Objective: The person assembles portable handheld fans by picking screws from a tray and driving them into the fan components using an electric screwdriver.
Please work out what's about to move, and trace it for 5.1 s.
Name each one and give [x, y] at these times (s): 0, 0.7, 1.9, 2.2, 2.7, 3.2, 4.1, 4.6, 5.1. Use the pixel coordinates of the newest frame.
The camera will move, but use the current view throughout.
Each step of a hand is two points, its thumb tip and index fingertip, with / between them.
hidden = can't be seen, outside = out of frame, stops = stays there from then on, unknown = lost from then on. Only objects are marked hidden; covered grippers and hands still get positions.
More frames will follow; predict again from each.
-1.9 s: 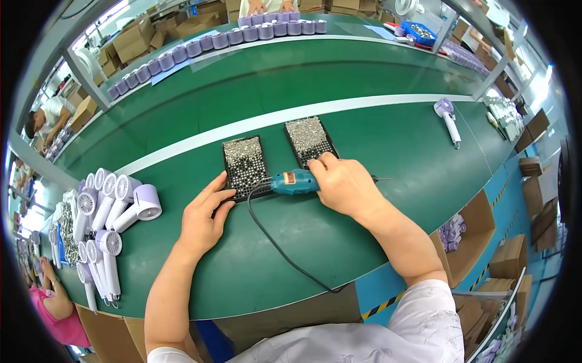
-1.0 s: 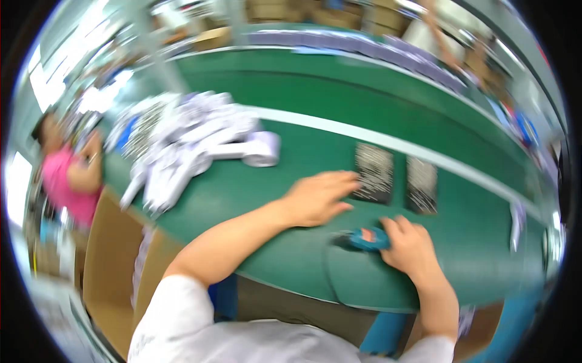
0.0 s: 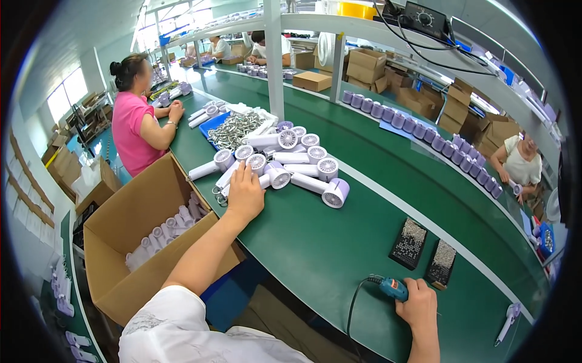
teal electric screwdriver: [402, 292] [408, 292] [365, 289] [364, 283] [367, 297] [365, 299] [364, 283] [366, 287] [375, 289]
white and lilac handheld fan: [264, 181] [303, 192] [353, 212] [349, 206] [356, 223] [367, 236] [371, 222] [371, 220] [362, 223]
left hand: [263, 192]/[254, 175] [297, 207]/[286, 191] [348, 208]/[358, 209] [343, 202]/[355, 204] [353, 234]/[363, 229] [366, 251]/[377, 241] [367, 235]/[379, 222] [365, 231]/[381, 223] [367, 246]/[374, 229]
right hand: [401, 299]/[406, 283] [406, 300]/[413, 282] [361, 282]/[367, 270] [355, 278]/[365, 267] [356, 291]/[357, 280] [359, 287]/[362, 281] [369, 267]/[383, 259] [378, 276]/[378, 263] [377, 276]/[389, 261]

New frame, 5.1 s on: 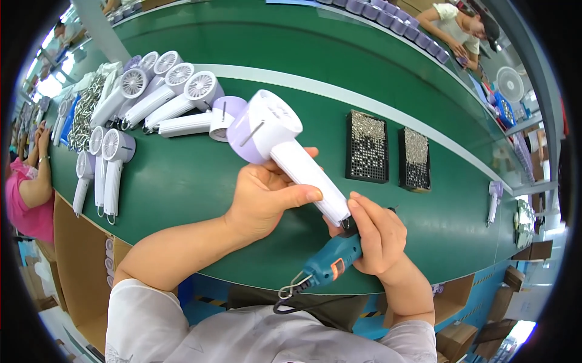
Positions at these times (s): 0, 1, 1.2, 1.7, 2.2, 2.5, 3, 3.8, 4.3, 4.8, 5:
teal electric screwdriver: [350, 247] [330, 238] [373, 262] [456, 136] [452, 143] [458, 139] [446, 135] [439, 134] [431, 147] [440, 134] [413, 154]
white and lilac handheld fan: [288, 154] [294, 148] [309, 152] [311, 152] [325, 159] [316, 157] [305, 159] stops
left hand: [312, 193]/[309, 151] [312, 178]/[324, 178] [322, 180]/[328, 177] [320, 183]/[322, 177] [333, 193]/[334, 184] [321, 191]/[323, 182] [315, 190]/[316, 182] unknown
right hand: [343, 220]/[355, 202] [334, 213]/[336, 200] [344, 243]/[368, 218] [461, 106]/[441, 102] [460, 118]/[447, 117] [453, 109]/[441, 109] [428, 104]/[418, 108] [421, 106]/[412, 110] [383, 144]/[386, 144] [411, 122]/[405, 125] [365, 159]/[375, 151]

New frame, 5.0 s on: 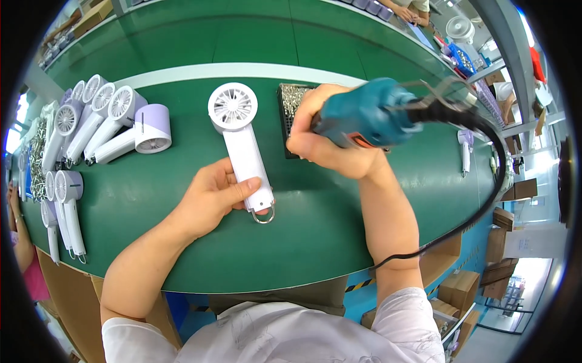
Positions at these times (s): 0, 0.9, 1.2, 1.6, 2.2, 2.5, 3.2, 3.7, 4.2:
teal electric screwdriver: [350, 118] [378, 90] [376, 90] [382, 91] [400, 124] [371, 192] [350, 195] [345, 214] [340, 197]
white and lilac handheld fan: [243, 148] [243, 147] [242, 147] [245, 147] [245, 145] [244, 146] [244, 144] [261, 143] [262, 138]
right hand: [293, 135]/[303, 124] [350, 67]/[346, 76] [344, 67]/[340, 75] [359, 65]/[348, 74] [427, 86]/[381, 88] [431, 166]/[350, 170] [328, 199]/[305, 178] [286, 211]/[301, 201] [286, 192]/[296, 185]

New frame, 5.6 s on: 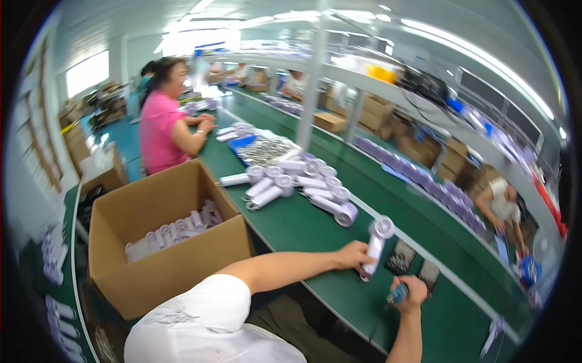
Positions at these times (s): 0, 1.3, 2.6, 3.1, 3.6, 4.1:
teal electric screwdriver: [401, 292] [388, 300] [410, 292] [394, 285] [372, 289] [370, 287]
white and lilac handheld fan: [376, 247] [369, 243] [368, 239] [350, 260] [354, 270] [359, 279]
left hand: [374, 260]/[374, 259] [367, 257]/[369, 256] [364, 250]/[367, 250] [335, 276]/[333, 267] [332, 285]/[343, 269] [346, 259]/[363, 245]
right hand: [397, 279]/[401, 280] [389, 285]/[397, 282] [381, 291]/[380, 287] [396, 270]/[402, 263] [375, 285]/[379, 270] [374, 288]/[379, 276]

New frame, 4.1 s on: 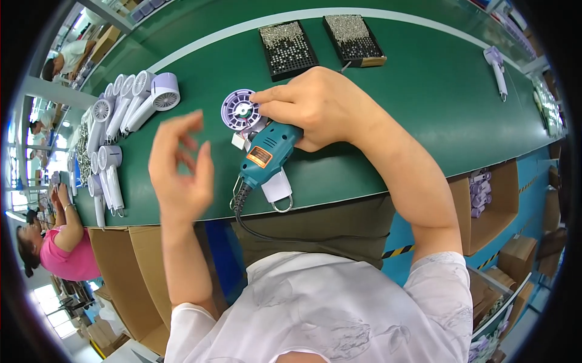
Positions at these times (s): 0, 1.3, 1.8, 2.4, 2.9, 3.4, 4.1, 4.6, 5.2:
teal electric screwdriver: [284, 136] [284, 165] [287, 159] [320, 152] [316, 156] [313, 173] [320, 156] [320, 162] [322, 162]
white and lilac handheld fan: [256, 145] [251, 142] [252, 141] [267, 141] [270, 144] [262, 148] [278, 146] stops
left hand: [208, 150]/[199, 113] [224, 144]/[245, 94] [227, 144]/[248, 93] [228, 118]/[261, 82] [239, 129]/[265, 89] [234, 147]/[257, 97] [259, 141]/[283, 94] [257, 148]/[283, 98] [259, 146]/[284, 98]
right hand: [291, 127]/[276, 112] [295, 149]/[301, 148] [306, 148]/[306, 142] [316, 147]/[308, 124] [297, 154]/[307, 130] [327, 164]/[309, 142] [328, 149]/[308, 136] [332, 155]/[308, 141] [331, 154]/[307, 140]

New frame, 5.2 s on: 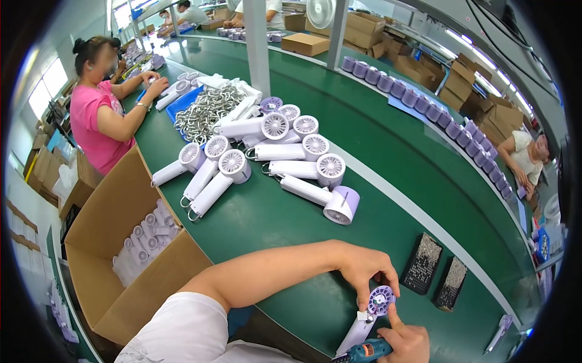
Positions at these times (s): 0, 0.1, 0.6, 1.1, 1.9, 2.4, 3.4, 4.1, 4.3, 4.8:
teal electric screwdriver: [378, 348] [382, 345] [383, 343] [399, 344] [499, 294] [482, 274] [474, 271] [473, 270] [471, 275] [468, 262]
right hand: [385, 347]/[385, 333] [387, 348]/[385, 332] [388, 345]/[384, 331] [394, 332]/[399, 324] [510, 274]/[502, 271] [489, 248]/[479, 247] [464, 252]/[459, 256] [459, 254]/[450, 254] [451, 265]/[445, 267] [455, 242]/[448, 251]

